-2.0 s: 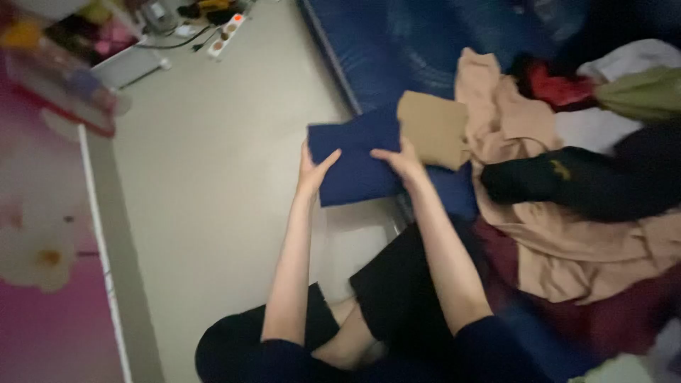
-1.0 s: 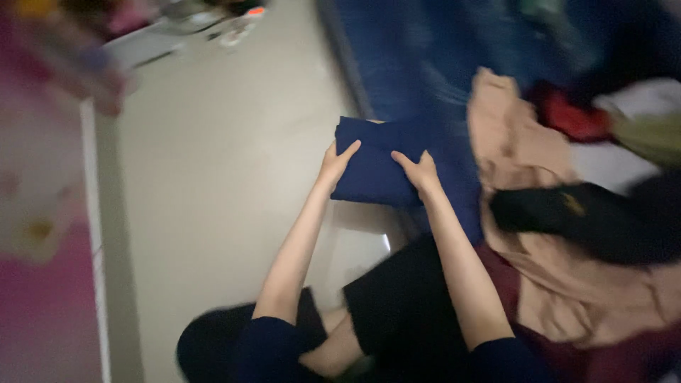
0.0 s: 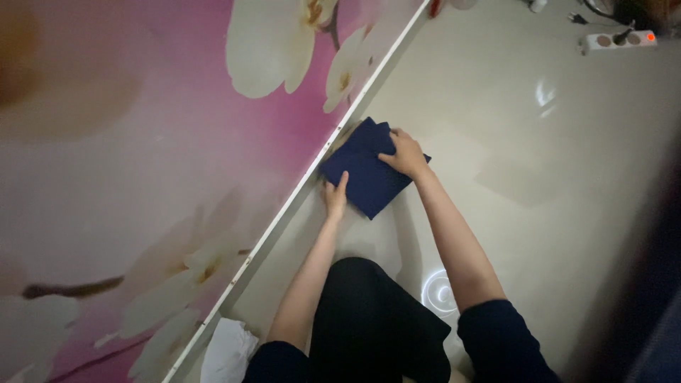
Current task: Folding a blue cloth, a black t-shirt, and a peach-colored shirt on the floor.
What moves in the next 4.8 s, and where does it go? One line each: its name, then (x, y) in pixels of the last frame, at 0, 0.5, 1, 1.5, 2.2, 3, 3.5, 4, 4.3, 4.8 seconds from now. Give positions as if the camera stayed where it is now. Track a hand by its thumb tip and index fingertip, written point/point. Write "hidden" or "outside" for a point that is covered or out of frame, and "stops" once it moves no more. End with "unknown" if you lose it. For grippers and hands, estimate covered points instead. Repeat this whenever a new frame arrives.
folded navy blue cloth: (367, 170) (312, 211) (308, 225) (315, 230) stops
folded tan cloth: (374, 152) (356, 162) stops
black t-shirt: outside outside outside outside outside outside outside outside outside (596, 298)
left hand: (346, 174)/(341, 172) (288, 220)/(290, 219) (283, 246)/(267, 243) (338, 219)/(328, 194) (353, 198)/(342, 169) (633, 363)/(676, 335) outside outside outside (675, 335)/(674, 331)
right hand: (379, 155)/(384, 133) (313, 191)/(321, 174) (314, 232)/(299, 212) (343, 186)/(333, 164) (372, 169)/(380, 149) (643, 381)/outside outside outside outside outside

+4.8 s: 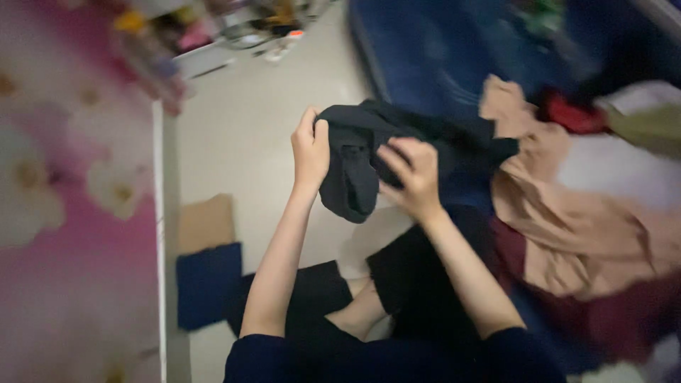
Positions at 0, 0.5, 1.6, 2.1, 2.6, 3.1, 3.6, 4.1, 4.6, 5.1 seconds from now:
black t-shirt: (378, 147) (297, 223) (292, 210) (288, 207) (246, 181) (262, 175) (217, 84) (297, 192) (296, 204) (296, 204)
left hand: (321, 121)/(326, 120) (315, 195)/(302, 168) (223, 196)/(228, 179) (182, 171)/(178, 162) (78, 146)/(71, 132) (129, 108)/(119, 98) (87, 105)/(58, 95) (261, 266)/(261, 259) (310, 228)/(298, 209) (307, 229)/(290, 211)
right hand: (377, 180)/(381, 150) (328, 171)/(332, 169) (359, 151)/(361, 156) (380, 171)/(369, 157) (418, 105)/(412, 98) (350, 43)/(343, 36) (401, 17)/(391, 13) (377, 225)/(378, 223) (327, 222)/(321, 208) (384, 185)/(389, 176)

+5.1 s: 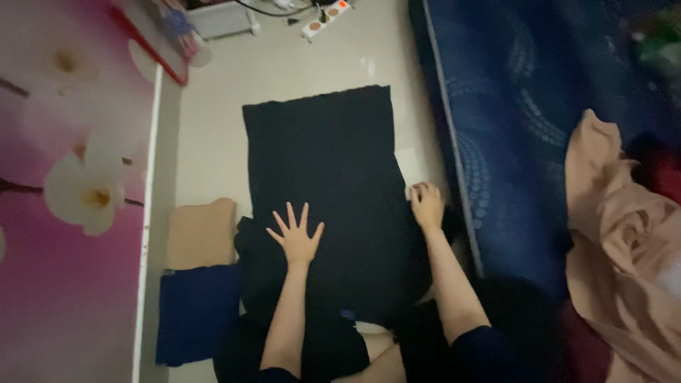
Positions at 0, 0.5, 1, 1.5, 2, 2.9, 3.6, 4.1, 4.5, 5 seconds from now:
black t-shirt: (328, 207) (330, 207) (328, 203) (327, 201) (327, 199) (329, 202) (335, 206) (331, 206) (335, 221) (337, 228)
left hand: (322, 226)/(305, 204) (322, 227)/(306, 205) (323, 224)/(307, 203) (323, 224)/(307, 203) (323, 222)/(306, 201) (323, 222)/(307, 202) (325, 222)/(308, 202) (322, 222)/(305, 201) (324, 231)/(305, 207) (321, 193)/(308, 175)
right hand: (412, 188)/(418, 179) (423, 204)/(424, 204) (400, 189)/(403, 181) (402, 183)/(404, 183) (404, 171)/(409, 173) (398, 154)/(399, 152) (413, 156)/(421, 168) (418, 180)/(425, 184) (423, 237)/(432, 236) (388, 166)/(393, 153)

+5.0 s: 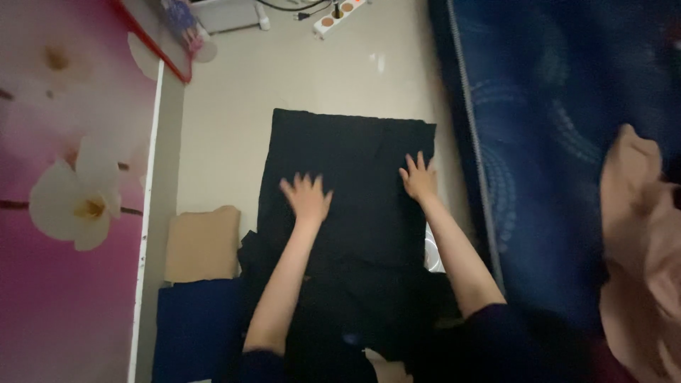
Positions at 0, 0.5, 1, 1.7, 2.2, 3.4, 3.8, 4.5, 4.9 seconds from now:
black t-shirt: (346, 232) (353, 214) stops
left hand: (331, 196)/(317, 176) (312, 144)/(297, 131) (304, 117)/(301, 104) (299, 114)/(296, 94) (302, 130)/(287, 110) (301, 118)/(292, 103) (300, 139)/(290, 120) (285, 194)/(273, 177) (330, 235)/(317, 216)
right hand: (401, 169)/(406, 155) (417, 133)/(432, 119) (404, 112)/(402, 107) (389, 116)/(395, 98) (399, 122)/(404, 102) (404, 119)/(413, 99) (403, 118)/(412, 99) (399, 197)/(406, 179) (366, 231)/(365, 208)

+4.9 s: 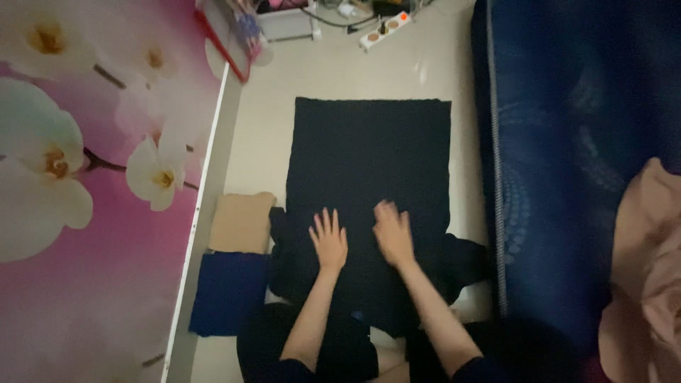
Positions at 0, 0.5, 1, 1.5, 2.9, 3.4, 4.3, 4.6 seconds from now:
left hand: (344, 230)/(333, 211) (320, 242)/(303, 226) (343, 257)/(332, 235) (353, 245)/(342, 224) (362, 229)/(353, 210) (369, 226)/(355, 207) (365, 228)/(353, 210) (374, 204)/(372, 185)
right hand: (378, 230)/(379, 208) (416, 242)/(432, 224) (393, 259)/(403, 237) (356, 253)/(357, 231) (426, 158)/(435, 141) (318, 169)/(308, 155) (395, 149)/(401, 130) (377, 197)/(382, 177)

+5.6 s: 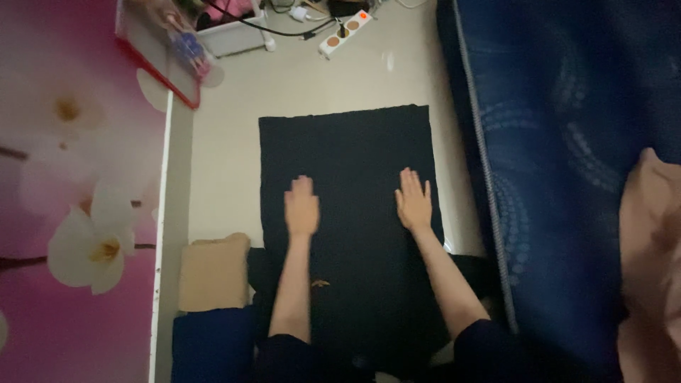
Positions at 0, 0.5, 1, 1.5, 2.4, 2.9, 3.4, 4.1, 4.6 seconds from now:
black t-shirt: (354, 236) (354, 236) (354, 236) (341, 238) (352, 241) (350, 236) (331, 234) (330, 225) (329, 225)
left hand: (315, 197)/(307, 178) (358, 204)/(353, 183) (291, 234)/(281, 215) (428, 330)/(429, 310) (404, 316)/(394, 304) (362, 270)/(355, 267) (382, 208)/(369, 197) (373, 213)/(363, 214) (371, 226)/(360, 238)
right hand: (396, 190)/(402, 169) (365, 207)/(364, 186) (408, 223)/(417, 201) (441, 245)/(441, 242) (372, 252)/(375, 231) (379, 245)/(379, 238) (376, 164)/(386, 153) (360, 147)/(362, 145) (384, 118)/(390, 121)

